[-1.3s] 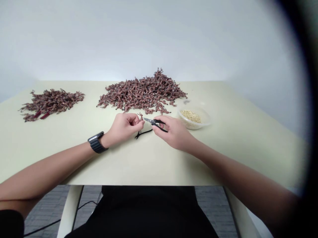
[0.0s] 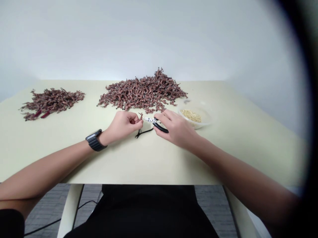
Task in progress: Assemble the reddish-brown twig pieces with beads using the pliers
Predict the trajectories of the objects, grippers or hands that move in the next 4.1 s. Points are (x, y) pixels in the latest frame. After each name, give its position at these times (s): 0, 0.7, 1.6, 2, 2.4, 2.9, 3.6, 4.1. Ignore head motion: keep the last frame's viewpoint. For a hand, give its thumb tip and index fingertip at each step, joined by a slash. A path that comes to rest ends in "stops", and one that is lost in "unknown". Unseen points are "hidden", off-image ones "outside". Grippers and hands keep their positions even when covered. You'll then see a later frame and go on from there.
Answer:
reddish-brown twig piece: (141, 117) (141, 117) (140, 117) (140, 117) (141, 117) (141, 118) (128, 107) hidden
left hand: (142, 122)/(133, 127) (142, 122)/(134, 128) (141, 122)/(135, 126) (142, 122)/(134, 129) (142, 123)/(133, 129) (143, 123)/(134, 130) (127, 107)/(124, 112) (90, 93)/(88, 95)
right hand: (158, 127)/(154, 118) (158, 126)/(154, 120) (156, 121)/(153, 130) (157, 127)/(154, 117) (157, 126)/(155, 119) (155, 128)/(154, 125) stops

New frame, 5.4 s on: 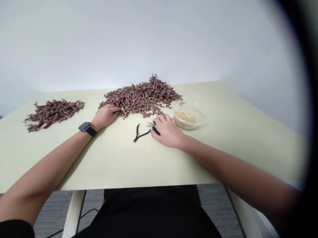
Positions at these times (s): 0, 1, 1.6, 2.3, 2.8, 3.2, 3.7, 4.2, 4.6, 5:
black-handled needle-nose pliers: (155, 128) (157, 122) stops
reddish-brown twig piece: hidden hidden (118, 108) (138, 123) (137, 133) (140, 134) (138, 126) (148, 129) stops
left hand: (119, 112)/(123, 110) (120, 112)/(123, 109) (118, 109)/(120, 106) (144, 124)/(142, 124) (149, 134)/(151, 130) (145, 134)/(150, 135) (146, 128)/(148, 122) (149, 131)/(151, 120) (149, 135)/(151, 121) (149, 135)/(152, 123)
right hand: (153, 130)/(154, 124) (184, 113)/(184, 115) (186, 112)/(183, 113) (159, 118)/(157, 116) (149, 131)/(149, 126) (148, 132)/(149, 132) (153, 125)/(155, 128) (151, 128)/(153, 130) (152, 130)/(152, 131) (152, 131)/(153, 132)

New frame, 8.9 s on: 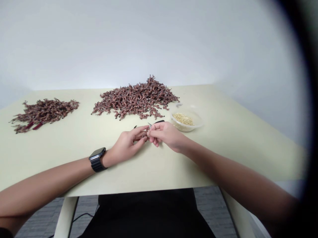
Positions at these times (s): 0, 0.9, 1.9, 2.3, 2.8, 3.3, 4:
right hand: (148, 134)/(151, 138) (149, 133)/(150, 137) (150, 133)/(151, 136) (148, 132)/(151, 136) (148, 131)/(150, 133) (146, 131)/(149, 134) (152, 129)/(149, 131)

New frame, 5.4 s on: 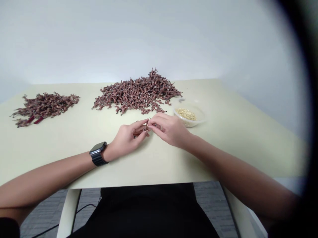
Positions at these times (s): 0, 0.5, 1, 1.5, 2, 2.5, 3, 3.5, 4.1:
right hand: (152, 127)/(150, 128) (151, 124)/(151, 126) (151, 127)/(150, 129) (151, 124)/(150, 125) (151, 127)/(149, 128) (151, 124)/(150, 126) (153, 127)/(149, 128) (150, 122)/(150, 125) (150, 122)/(151, 117)

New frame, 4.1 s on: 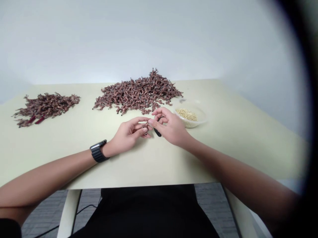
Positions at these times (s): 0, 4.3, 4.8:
left hand: (148, 129)/(150, 120) (100, 103)/(98, 101) (95, 97)/(94, 97)
right hand: (150, 122)/(152, 117) (148, 124)/(151, 130) (149, 124)/(152, 130)

